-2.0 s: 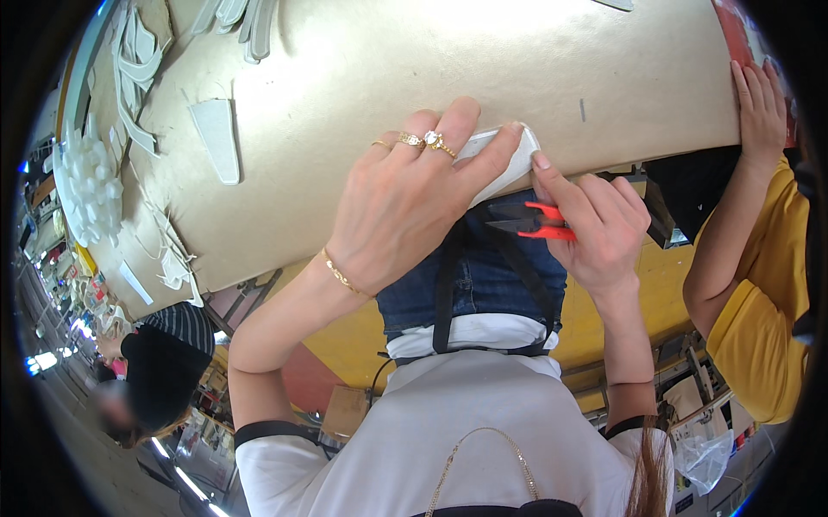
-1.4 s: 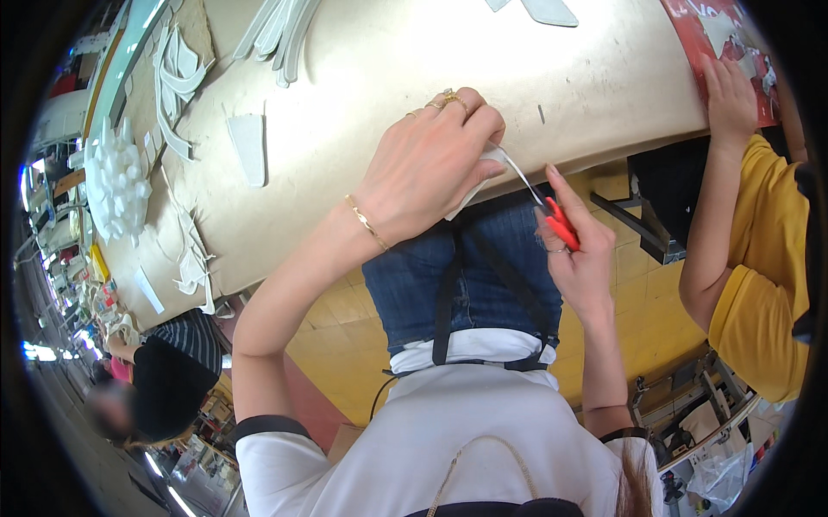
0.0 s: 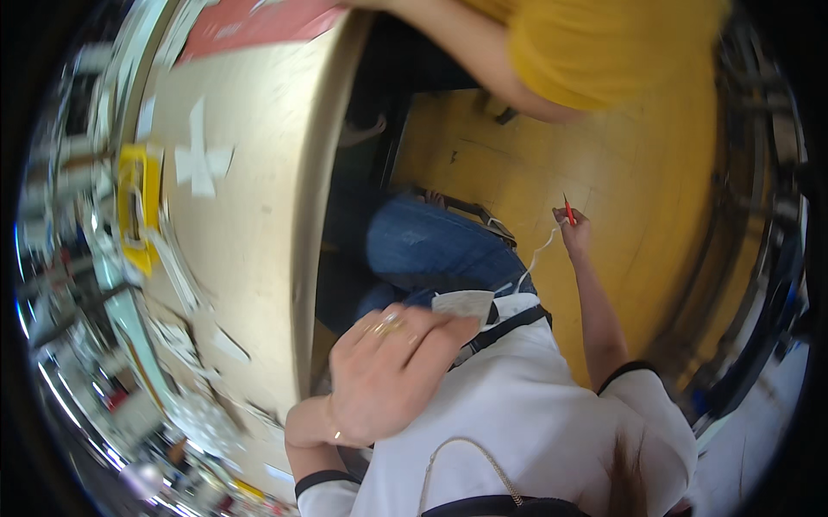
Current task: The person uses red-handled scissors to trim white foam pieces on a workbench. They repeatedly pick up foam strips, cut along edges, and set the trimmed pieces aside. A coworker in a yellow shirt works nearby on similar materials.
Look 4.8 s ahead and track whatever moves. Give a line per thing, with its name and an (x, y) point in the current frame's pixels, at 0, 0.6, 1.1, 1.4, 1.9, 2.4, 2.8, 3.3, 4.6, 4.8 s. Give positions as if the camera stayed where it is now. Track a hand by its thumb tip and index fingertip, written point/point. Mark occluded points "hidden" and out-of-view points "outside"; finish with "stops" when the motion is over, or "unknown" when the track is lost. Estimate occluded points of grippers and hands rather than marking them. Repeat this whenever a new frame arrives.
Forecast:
red-handled thread scissors: (569, 213) (509, 235) (596, 260) (713, 271) (749, 257) (778, 244) (629, 246) hidden (722, 286) (728, 276)
short tapered white foam piece: (462, 309) (403, 376) (495, 333) (554, 319) (615, 369) (571, 330) (499, 303) (448, 285) (456, 297) (457, 294)
long thin white tape strip: (536, 256) (417, 311) (506, 274) (608, 279) (672, 353) (641, 274) (571, 248) (414, 221) (488, 189) (522, 244)
left hand: (447, 334)/(458, 328) (348, 475)/(306, 468) (460, 353)/(483, 358) (520, 332)/(545, 339) (578, 371)/(605, 385) (531, 331)/(557, 336) (459, 302)/(467, 301) (410, 284)/(412, 286) (420, 301)/(425, 299) (418, 297)/(423, 297)
right hand: (555, 211)/(558, 213) (501, 234)/(504, 238) (595, 247)/(583, 255) (716, 251)/(705, 254) (802, 287)/(799, 293) (776, 248)/(781, 251) (621, 241)/(620, 246) (476, 230)/(472, 248) (714, 268)/(707, 272) (746, 270)/(741, 277)

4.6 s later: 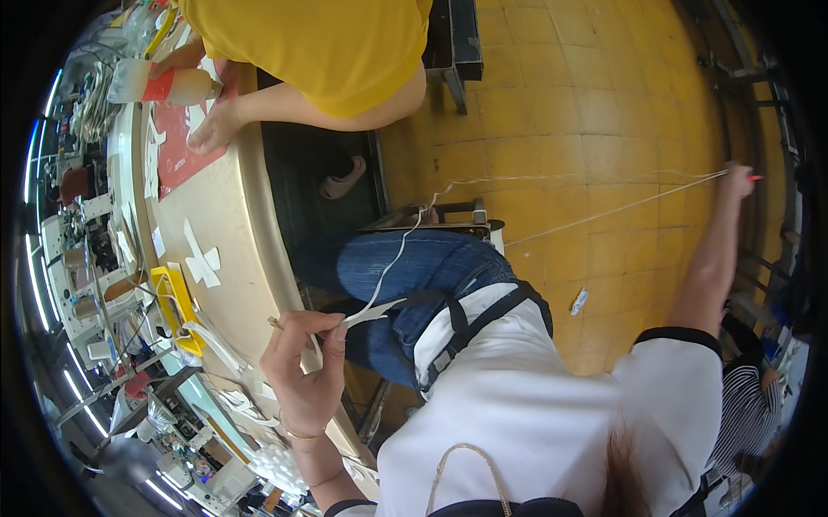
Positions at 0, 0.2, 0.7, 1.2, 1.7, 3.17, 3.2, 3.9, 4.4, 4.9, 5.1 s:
red-handled thread scissors: (753, 178) (755, 165) (756, 127) (332, 272) (240, 303) (314, 330) (315, 329) (318, 325) (317, 329) (313, 318) (313, 304)
short tapered white foam piece: (367, 314) (362, 312) (362, 310) (291, 367) (280, 340) (304, 331) (304, 331) (297, 336) (297, 334) (303, 330) (304, 333)
long thin white tape strip: (446, 191) (493, 231) (475, 170) (286, 317) (258, 327) (290, 322) (290, 321) (287, 322) (287, 322) (293, 318) (313, 312)
left hand: (337, 325)/(333, 323) (330, 323)/(325, 322) (335, 310)/(332, 307) (269, 361)/(272, 358) (266, 342)/(263, 339) (309, 335)/(286, 332) (309, 335)/(287, 331) (299, 337)/(282, 336) (301, 338)/(282, 335) (309, 338)/(284, 330) (316, 340)/(288, 338)
right hand: (737, 162)/(733, 170) (768, 148)/(767, 159) (744, 123)/(748, 136) (321, 263)/(281, 266) (245, 320)/(263, 315) (309, 317)/(289, 323) (310, 316)/(290, 323) (312, 305)/(289, 319) (309, 308)/(290, 319) (312, 311)/(294, 312) (309, 316)/(329, 311)

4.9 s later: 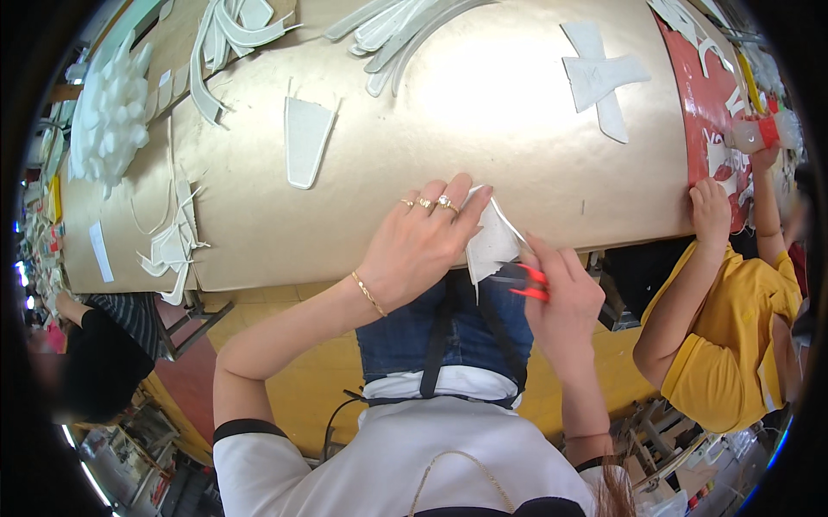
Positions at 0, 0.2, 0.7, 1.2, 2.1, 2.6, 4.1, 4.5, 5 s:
red-handled thread scissors: (528, 282) (550, 291) (542, 241) (508, 224) (536, 249) (535, 244) (617, 221) (562, 202) (514, 203)
short tapered white foam piece: (490, 239) (489, 244) (486, 247) (482, 251) (481, 249) (480, 248) (469, 223) (454, 192) (451, 196)
long thin white tape strip: (510, 224) (519, 261) (503, 229) (483, 221) (498, 228) (499, 227) (555, 215) (563, 204) (563, 204)
left hand: (461, 229)/(480, 188) (465, 248)/(472, 202) (462, 268)/(476, 226) (457, 265)/(479, 228) (472, 272)/(457, 213) (468, 271)/(456, 213) (445, 235)/(491, 201) (463, 225)/(461, 163) (465, 233)/(464, 172)
right hand: (532, 274)/(531, 242) (530, 277)/(522, 287) (526, 237)/(542, 253) (496, 224)/(511, 233) (529, 252)/(536, 253) (527, 251)/(536, 259) (616, 228)/(619, 226) (563, 216)/(581, 183) (511, 218)/(532, 190)

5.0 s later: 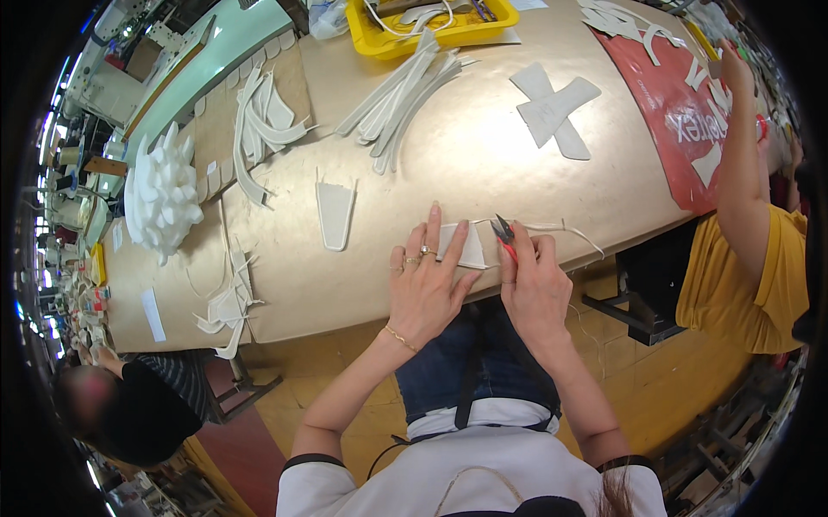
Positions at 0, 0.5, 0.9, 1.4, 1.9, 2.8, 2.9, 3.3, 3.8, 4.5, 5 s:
red-handled thread scissors: (506, 238) (504, 240) (498, 227) (531, 224) (575, 199) (591, 181) (561, 163) (604, 171) (612, 294) (510, 269) (479, 233)
short tapered white foam piece: (457, 244) (459, 248) (459, 249) (456, 277) (302, 218) (312, 219) stops
long thin white tape strip: (550, 227) (550, 227) (550, 227) hidden hidden hidden hidden (597, 242) (583, 294) (480, 281) (446, 232)
long flared white foam piece with pen marks: (556, 110) (556, 110) (556, 110) (556, 110) (556, 110) (554, 101) (551, 101) (497, 143) (485, 244) stops
left hand: (474, 273)/(462, 222) (474, 278)/(462, 226) (478, 279)/(461, 227) (450, 302)/(443, 264) (321, 233)/(300, 211) (530, 116)/(514, 100) (530, 116)/(514, 104) (473, 145)/(474, 124) (489, 290)/(484, 245) (461, 283)/(468, 277) (441, 244)/(437, 239)
right hand: (506, 251)/(518, 223) (505, 253)/(515, 226) (499, 245)/(508, 222) (530, 230)/(537, 218) (557, 198)/(576, 195) (592, 195)/(596, 162) (576, 178)/(574, 144) (590, 167)/(584, 163) (592, 308)/(593, 306) (494, 285)/(505, 281) (467, 238)/(481, 242)

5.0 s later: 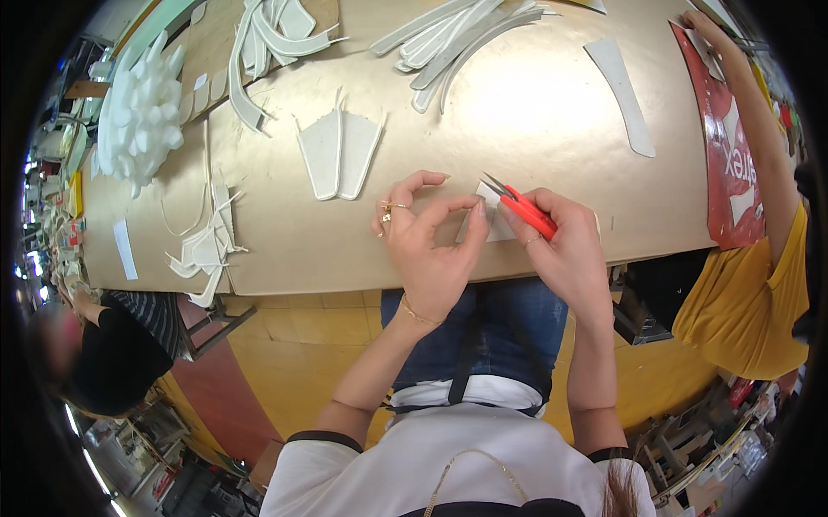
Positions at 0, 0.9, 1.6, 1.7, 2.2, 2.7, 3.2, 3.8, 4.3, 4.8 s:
red-handled thread scissors: (523, 208) (515, 194) (513, 192) (512, 191) (532, 195) (563, 214) (559, 210) (558, 210) (607, 224) (605, 221)
long thin white tape strip: (488, 199) (482, 189) (477, 186) (474, 186) (495, 193) (514, 203) (517, 203) (506, 198) (545, 215) (553, 217)
left hand: (476, 211)/(475, 205) (462, 195)/(460, 190) (459, 207)/(461, 185) (471, 235)/(483, 211) (476, 239)/(483, 210) (477, 231)/(485, 194) (474, 232)/(489, 201) (481, 239)/(513, 204) (490, 253)/(518, 209) (499, 252)/(532, 217)
right hand: (510, 212)/(520, 218) (504, 194)/(527, 209) (503, 192)/(522, 207) (504, 194)/(521, 206) (520, 198)/(533, 210) (551, 215)/(560, 225) (548, 214)/(561, 224) (547, 215)/(558, 220) (592, 223)/(601, 235) (591, 224)/(602, 233)

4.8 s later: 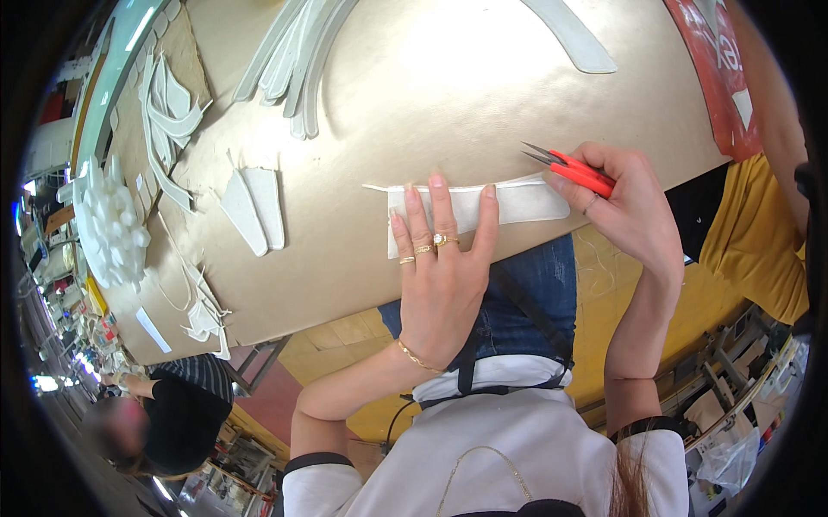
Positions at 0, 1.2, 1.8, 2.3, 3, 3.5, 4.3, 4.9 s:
red-handled thread scissors: (574, 171) (560, 162) (587, 169) (564, 235) (562, 257) (557, 260) (547, 264) (558, 261)
long thin white tape strip: (507, 185) (501, 183) (549, 174) (549, 181) (549, 186) (551, 187) (544, 181) (549, 218)
long flared white foam piece with pen marks: (476, 209) (478, 208) (475, 208) (475, 207) (474, 207) (475, 208) (469, 207) (458, 203)
left hand: (458, 241)/(483, 192) (470, 221)/(520, 170) (498, 219)/(524, 171) (499, 220)/(534, 169) (494, 220)/(531, 170) (497, 219)/(531, 170) (497, 224)/(550, 189) (529, 217)/(553, 187)
right hand: (556, 182)/(575, 186) (551, 172)/(572, 174) (576, 180)/(587, 169) (564, 230)/(564, 193) (565, 235)/(565, 206) (565, 236)/(566, 209) (557, 251)/(556, 208) (550, 259)/(561, 219)

